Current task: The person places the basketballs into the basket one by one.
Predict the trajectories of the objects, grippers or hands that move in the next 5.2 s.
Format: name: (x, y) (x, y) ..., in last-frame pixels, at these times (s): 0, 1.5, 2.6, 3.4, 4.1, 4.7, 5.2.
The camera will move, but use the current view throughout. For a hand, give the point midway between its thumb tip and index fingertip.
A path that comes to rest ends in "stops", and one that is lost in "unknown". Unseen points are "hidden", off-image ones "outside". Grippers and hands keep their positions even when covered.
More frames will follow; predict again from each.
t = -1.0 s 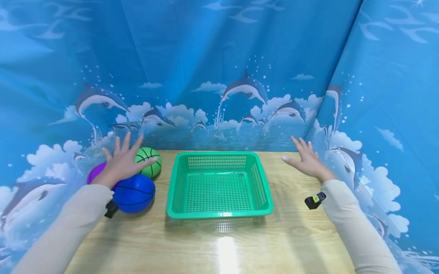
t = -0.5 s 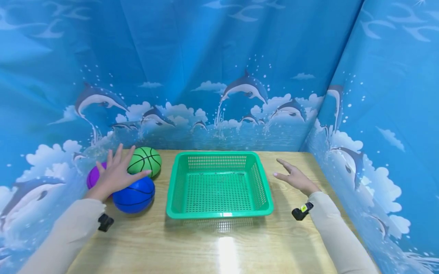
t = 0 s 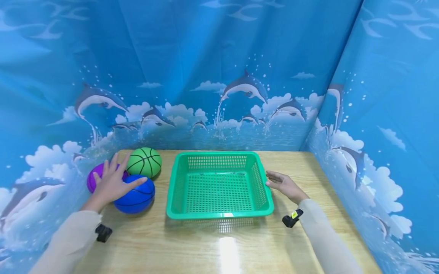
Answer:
blue basketball: (134, 194) (135, 193) (136, 193) (145, 170) (206, 153) (238, 160) (239, 168)
left hand: (135, 165) (127, 189) (129, 192) (137, 170) (200, 151) (236, 156) (238, 163)

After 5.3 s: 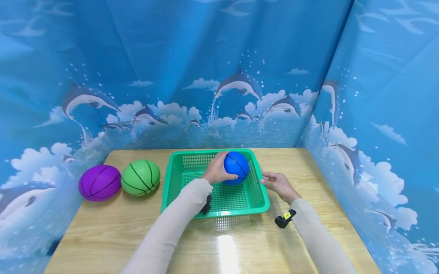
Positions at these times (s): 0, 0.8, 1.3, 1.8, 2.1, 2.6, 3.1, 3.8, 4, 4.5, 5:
green basketball: (141, 177) (141, 177) (141, 177) (141, 177) (141, 177) (141, 177) (141, 178) (143, 178) (141, 178) (139, 165) (166, 155)

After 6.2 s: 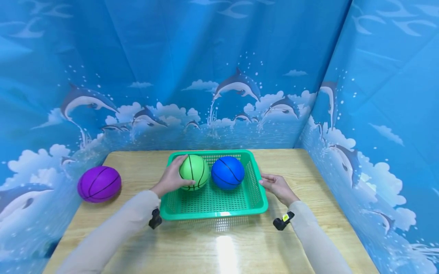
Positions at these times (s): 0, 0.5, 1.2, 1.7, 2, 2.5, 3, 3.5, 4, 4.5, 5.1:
purple basketball: (99, 184) (99, 184) (99, 184) (99, 184) (99, 184) (99, 184) (99, 184) (100, 183) (100, 184) (101, 184) (104, 176)
left hand: (191, 168) (192, 170) (191, 169) (188, 166) (179, 161) (150, 158) (114, 161) (92, 173) (93, 181) (94, 182) (95, 175)

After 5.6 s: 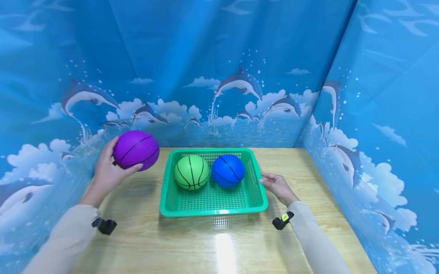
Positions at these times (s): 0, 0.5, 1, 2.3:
purple basketball: (136, 151) (179, 158) (210, 183) (214, 189)
left hand: (127, 150) (171, 157) (205, 180) (210, 188)

